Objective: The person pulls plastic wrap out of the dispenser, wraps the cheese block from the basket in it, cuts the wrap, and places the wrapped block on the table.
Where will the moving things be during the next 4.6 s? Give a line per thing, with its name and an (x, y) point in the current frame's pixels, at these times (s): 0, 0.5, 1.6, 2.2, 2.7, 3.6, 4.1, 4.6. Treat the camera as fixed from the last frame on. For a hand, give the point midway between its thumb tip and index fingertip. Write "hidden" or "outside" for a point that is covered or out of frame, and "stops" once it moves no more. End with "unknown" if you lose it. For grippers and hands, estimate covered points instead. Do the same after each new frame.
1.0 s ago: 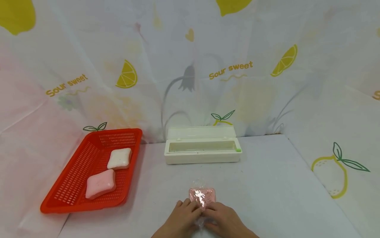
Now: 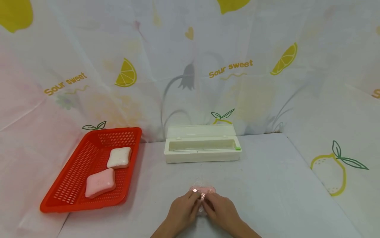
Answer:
left hand: (197, 203) (198, 204) (199, 209) (200, 204) (197, 204) (199, 204) (200, 202) (201, 195)
right hand: (202, 205) (199, 203) (220, 183) (221, 184) (219, 186) (210, 215) (205, 205) (202, 197)

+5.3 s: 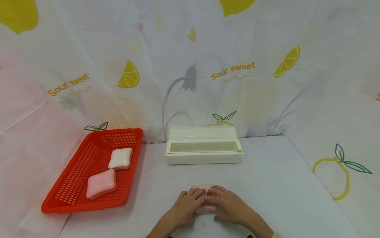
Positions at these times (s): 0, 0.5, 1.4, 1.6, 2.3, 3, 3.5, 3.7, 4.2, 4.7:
pink block wrapped in plastic: (204, 198) (207, 197) (206, 202) (206, 202) (205, 201) (243, 179) (269, 171) stops
left hand: (198, 205) (198, 197) (198, 202) (198, 201) (195, 197) (194, 195) (192, 196) (192, 196) (175, 165) (169, 151)
right hand: (205, 208) (209, 194) (206, 200) (205, 199) (198, 206) (241, 181) (267, 173) (268, 173) (243, 157) (222, 148)

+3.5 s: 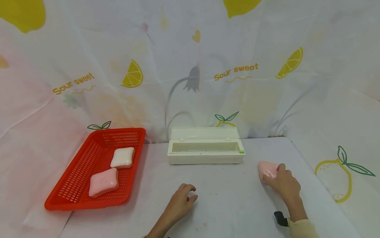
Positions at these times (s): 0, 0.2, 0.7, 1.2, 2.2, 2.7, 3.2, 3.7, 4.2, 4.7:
left hand: (194, 196) (194, 196) (177, 165) (171, 151) (173, 148) (173, 147) (173, 146) (173, 146) (172, 146) (171, 142)
right hand: (269, 174) (269, 174) (245, 158) (224, 148) (223, 147) (221, 149) (218, 150) (222, 151) (222, 146) (221, 140)

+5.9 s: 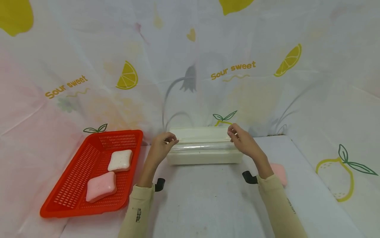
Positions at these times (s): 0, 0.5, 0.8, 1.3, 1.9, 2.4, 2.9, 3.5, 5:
clear plastic wrap sheet: (203, 142) (203, 140) (204, 141) (203, 145) (204, 146) (204, 141) (204, 136) (203, 131) (202, 129)
left hand: (173, 141) (173, 139) (174, 139) (173, 141) (177, 140) (175, 133) (172, 126) (166, 119) (150, 103)
right hand: (225, 133) (227, 131) (228, 132) (224, 138) (225, 142) (227, 136) (228, 126) (230, 117) (246, 103)

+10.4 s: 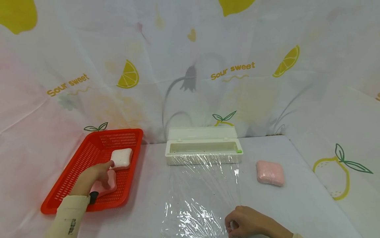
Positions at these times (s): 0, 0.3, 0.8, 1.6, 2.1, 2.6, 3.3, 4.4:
pink block: (102, 184) (102, 184) (105, 181) (108, 167) (124, 158) (146, 162) (175, 179) (204, 202)
left hand: (108, 175) (107, 175) (107, 173) (109, 162) (121, 156) (142, 158) (171, 173) (202, 193)

